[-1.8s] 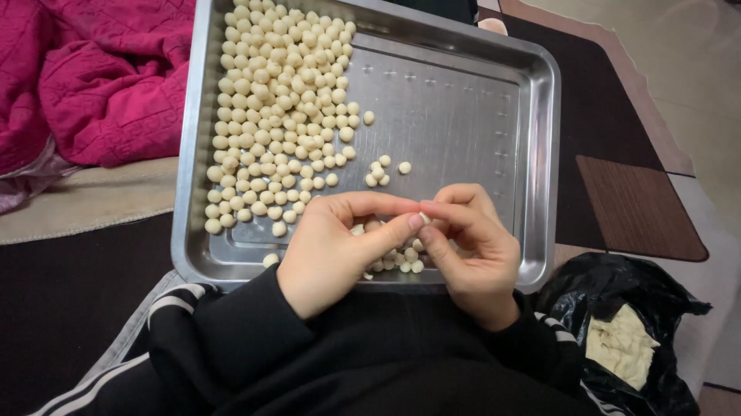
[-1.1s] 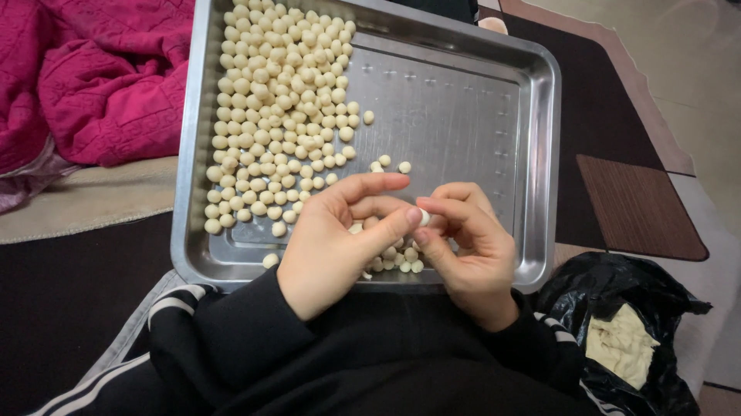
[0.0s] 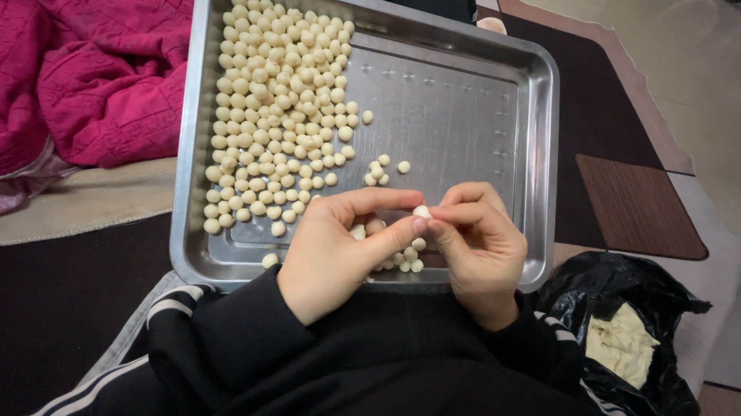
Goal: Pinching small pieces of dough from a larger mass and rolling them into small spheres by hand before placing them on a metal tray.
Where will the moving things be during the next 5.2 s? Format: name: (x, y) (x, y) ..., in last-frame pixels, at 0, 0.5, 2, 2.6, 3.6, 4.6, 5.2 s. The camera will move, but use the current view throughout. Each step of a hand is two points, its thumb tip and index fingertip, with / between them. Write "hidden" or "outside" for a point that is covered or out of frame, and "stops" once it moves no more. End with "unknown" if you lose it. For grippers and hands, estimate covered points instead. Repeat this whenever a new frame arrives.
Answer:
rectangular metal tray: (367, 148) (367, 148) (367, 148) (367, 148) (367, 148) (359, 132) (355, 97)
left hand: (418, 229)/(422, 207) (415, 225)/(418, 201) (413, 230)/(416, 211) (408, 228)/(414, 210) (407, 220)/(412, 193) (79, 72)/(55, 132) outside/(78, 25)
right hand: (425, 226)/(430, 218) (424, 225)/(431, 219) (426, 223)/(431, 200) (430, 222)/(425, 207) (444, 223)/(428, 203) (529, 156)/(555, 142) (525, 149)/(536, 131)

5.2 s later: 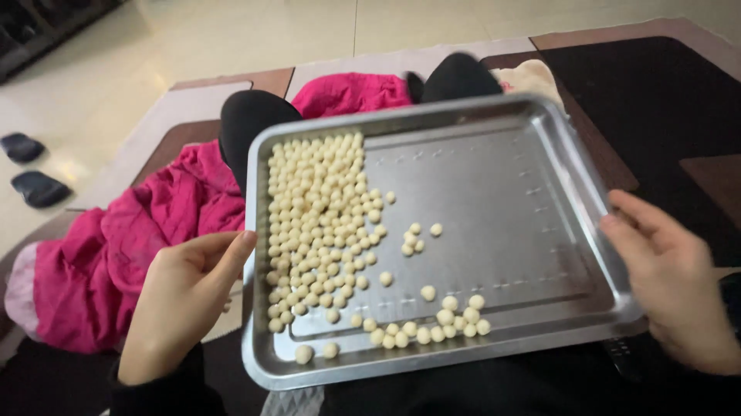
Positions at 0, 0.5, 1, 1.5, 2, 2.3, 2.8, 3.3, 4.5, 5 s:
rectangular metal tray: (431, 237) (437, 221) (425, 257) outside stops
palm-sized lump of dough: hidden hidden hidden (364, 359) (368, 392) (387, 385) (377, 399) (387, 390) (392, 354) (375, 352)
left hand: (246, 241)/(251, 248) (239, 235)/(228, 218) (292, 259)/(274, 235) (328, 316)/(355, 299) (365, 369)/(361, 313) (381, 366)/(382, 336) (352, 355)/(359, 328) (362, 351)/(383, 329) (389, 369)/(372, 329) (358, 361)/(339, 308)
right hand: (612, 226)/(620, 202) (593, 237)/(610, 200) (566, 267)/(578, 235) (406, 337)/(387, 328) (376, 396)/(359, 381) (400, 372)/(386, 359) (408, 404)/(372, 352) (394, 401)/(380, 369) (432, 369)/(413, 359) (399, 408)/(399, 372)

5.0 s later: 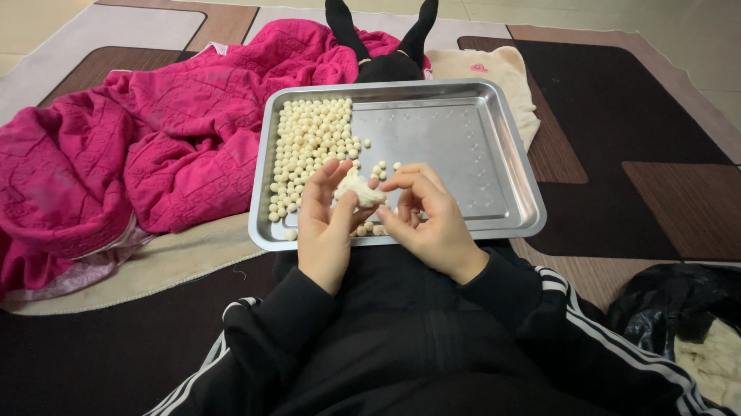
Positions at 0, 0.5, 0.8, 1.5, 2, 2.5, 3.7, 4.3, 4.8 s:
palm-sized lump of dough: (360, 192) (370, 200) (373, 209) (372, 218) hidden hidden hidden hidden hidden
small dough ball: hidden hidden hidden (412, 176) (387, 200) (387, 201) (376, 202) (382, 199) (381, 197)
left hand: (350, 195)/(337, 163) (370, 203)/(372, 173) (381, 206)/(390, 196) (362, 215)/(382, 190) (371, 200)/(381, 200) (376, 200)/(379, 207) (361, 193)/(375, 207) (367, 194)/(368, 202) (366, 198)/(362, 187)
right hand: (379, 210)/(380, 189) (380, 203)/(371, 189) (386, 196)/(379, 189) (409, 174)/(401, 165) (381, 202)/(392, 194) (380, 204)/(392, 196) (378, 206)/(380, 193) stops

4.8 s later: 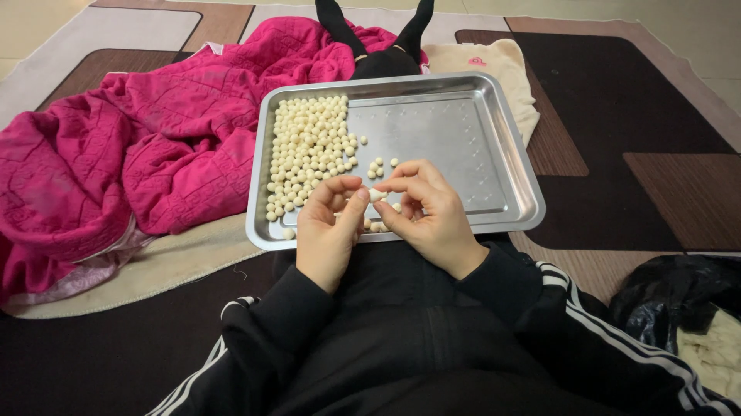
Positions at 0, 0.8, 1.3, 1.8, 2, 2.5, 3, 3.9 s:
left hand: (361, 195)/(358, 184) (374, 201)/(373, 183) (377, 201)/(372, 183) (375, 201)/(370, 185) (374, 201)/(369, 185) (379, 204)/(374, 187) (375, 200)/(368, 183) (367, 194)/(372, 184)
right hand: (375, 204)/(376, 187) (391, 190)/(379, 182) (393, 190)/(375, 178) (388, 192)/(385, 181) stops

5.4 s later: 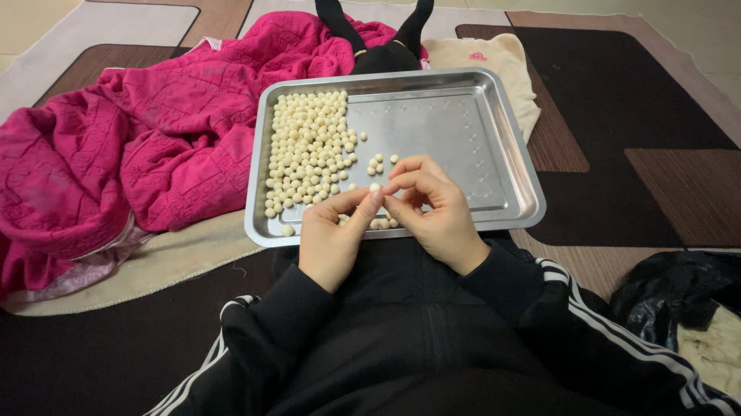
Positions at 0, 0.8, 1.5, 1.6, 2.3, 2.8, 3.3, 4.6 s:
left hand: (378, 198)/(380, 191) (376, 195)/(381, 186) (377, 195)/(382, 194) (376, 194)/(380, 194) (371, 193)/(380, 193) (381, 199)/(376, 180) (375, 196)/(370, 177) (379, 195)/(368, 174)
right hand: (381, 198)/(384, 192) (394, 187)/(381, 179) (389, 194)/(379, 178) (386, 195)/(377, 179) (379, 202)/(377, 183) (383, 194)/(382, 189) stops

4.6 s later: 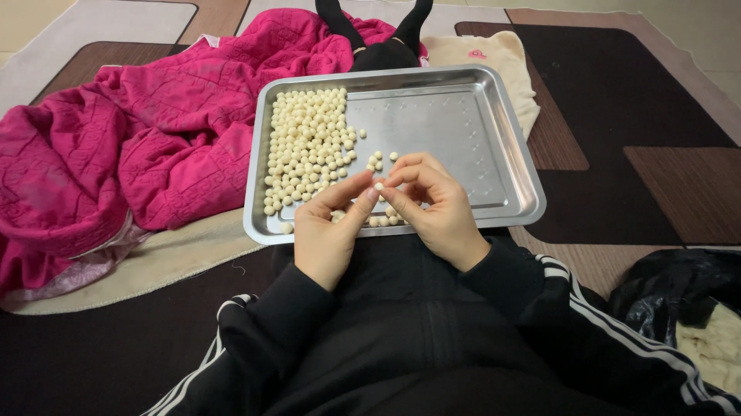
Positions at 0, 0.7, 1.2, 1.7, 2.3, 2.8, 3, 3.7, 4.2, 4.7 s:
palm-sized lump of dough: hidden hidden hidden (351, 189) (357, 188) (354, 178) (353, 181) (350, 191) (362, 201) hidden
small dough piece: hidden hidden hidden hidden hidden hidden hidden hidden (406, 165) (377, 195)
left hand: (379, 193)/(367, 172) (357, 191)/(348, 176) (347, 200)/(354, 186) (353, 199)/(344, 162) (330, 165)/(352, 158) (359, 174)/(362, 156) (362, 178)/(360, 157) (366, 185)/(371, 179) (361, 202)/(366, 192) (370, 188)/(375, 205)
right hand: (382, 191)/(384, 184) (397, 177)/(381, 168) (422, 186)/(415, 200) (433, 228)/(432, 227) (432, 202)/(431, 215) (372, 227)/(379, 236) (376, 220)/(376, 229) (368, 192)/(363, 183) (404, 164)/(393, 163) (376, 201)/(382, 194)

